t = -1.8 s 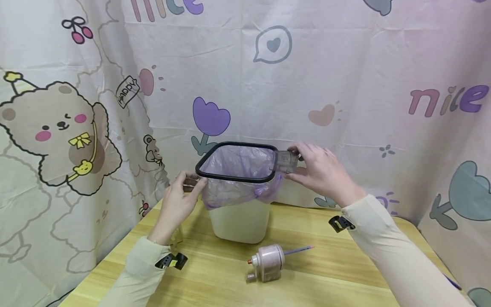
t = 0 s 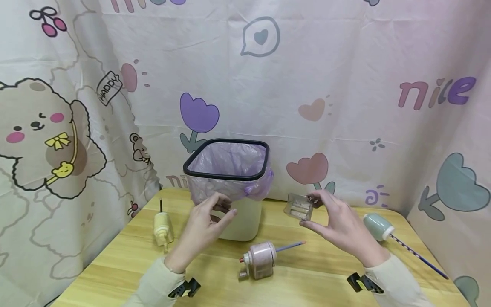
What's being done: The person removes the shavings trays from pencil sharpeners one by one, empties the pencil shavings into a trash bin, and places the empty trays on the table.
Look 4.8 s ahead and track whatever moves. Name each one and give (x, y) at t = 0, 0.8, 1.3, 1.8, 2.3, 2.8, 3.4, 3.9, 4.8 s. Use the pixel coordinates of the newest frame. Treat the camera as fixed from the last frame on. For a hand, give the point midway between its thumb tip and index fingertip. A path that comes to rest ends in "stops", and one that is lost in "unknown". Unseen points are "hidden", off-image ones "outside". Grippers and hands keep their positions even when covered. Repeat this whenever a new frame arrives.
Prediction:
pinkish translucent shavings tray: (299, 206) (304, 232) (305, 245) (306, 251) (305, 258) (302, 265) (301, 267) (298, 268) (296, 267)
left hand: (229, 210) (239, 218) (241, 219) (248, 223) (252, 226) (254, 230) (255, 233) stops
right hand: (302, 211) (307, 238) (307, 252) (308, 258) (306, 264) (302, 271) (301, 275) (299, 276) (296, 274)

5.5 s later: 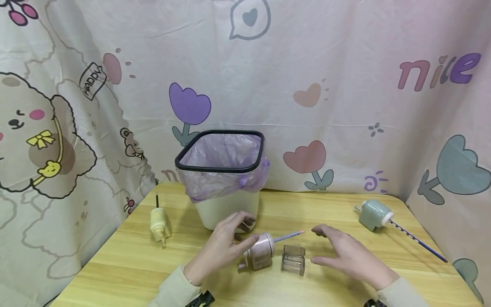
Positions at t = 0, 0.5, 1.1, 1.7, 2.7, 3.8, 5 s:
green pencil sharpener with blue dotted pencil: (374, 216) (374, 216) (374, 216) (372, 216) (371, 218) (368, 222) (362, 223)
left hand: (252, 232) (258, 239) (260, 241) (260, 242) (261, 243) (261, 243) (269, 254)
right hand: (308, 247) (329, 229) (357, 214) (368, 212) (368, 211) (361, 213) (359, 217)

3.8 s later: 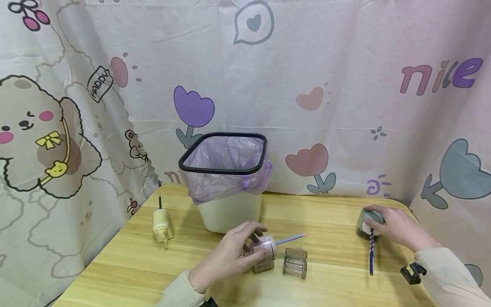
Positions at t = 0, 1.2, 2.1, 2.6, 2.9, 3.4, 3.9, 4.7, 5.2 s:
left hand: (263, 245) (270, 255) (274, 261) (274, 262) (275, 262) (274, 262) (272, 258) (271, 246) (271, 238)
right hand: (364, 216) (362, 220) (365, 222) (362, 222) (363, 222) (366, 225) (367, 227) (364, 228) (362, 222)

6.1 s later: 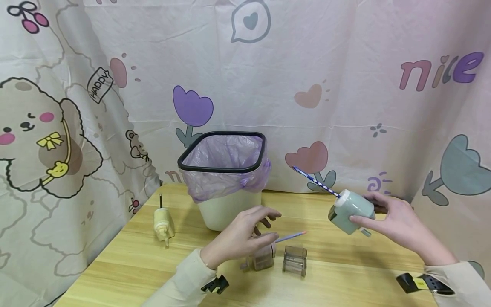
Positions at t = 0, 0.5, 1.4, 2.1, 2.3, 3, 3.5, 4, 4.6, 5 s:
green pencil sharpener with blue dotted pencil: (351, 212) (344, 210) (329, 215) (319, 220) (318, 222) (313, 229) (311, 231) stops
gray-green translucent shavings tray: (332, 213) (324, 211) (307, 219) (298, 226) (296, 228) (292, 235) (289, 238) stops
left hand: (275, 229) (281, 225) (286, 222) (293, 228) (293, 230) (294, 238) (294, 237) (293, 238) stops
right hand: (354, 209) (346, 207) (328, 213) (317, 220) (314, 222) (308, 230) (305, 232) (303, 233) stops

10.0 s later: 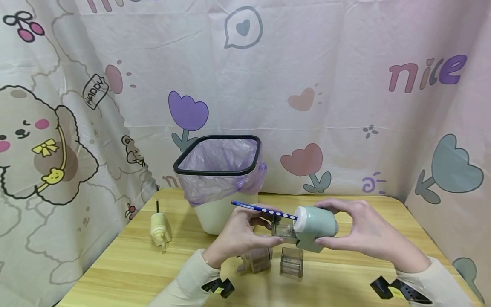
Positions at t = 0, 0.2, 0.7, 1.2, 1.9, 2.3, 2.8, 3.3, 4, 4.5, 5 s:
green pencil sharpener with blue dotted pencil: (315, 227) (318, 225) (321, 224) (327, 221) (336, 219) (341, 219) (346, 223) (350, 228) (355, 231) stops
gray-green translucent shavings tray: (285, 230) (284, 229) (283, 229) (280, 229) (277, 229) stops
left hand: (277, 230) (275, 230) (273, 231) (270, 232) (268, 232) (265, 231) stops
right hand: (310, 228) (312, 227) (317, 225) (324, 221) (333, 218) (337, 219) (343, 223) (347, 228) (352, 230) stops

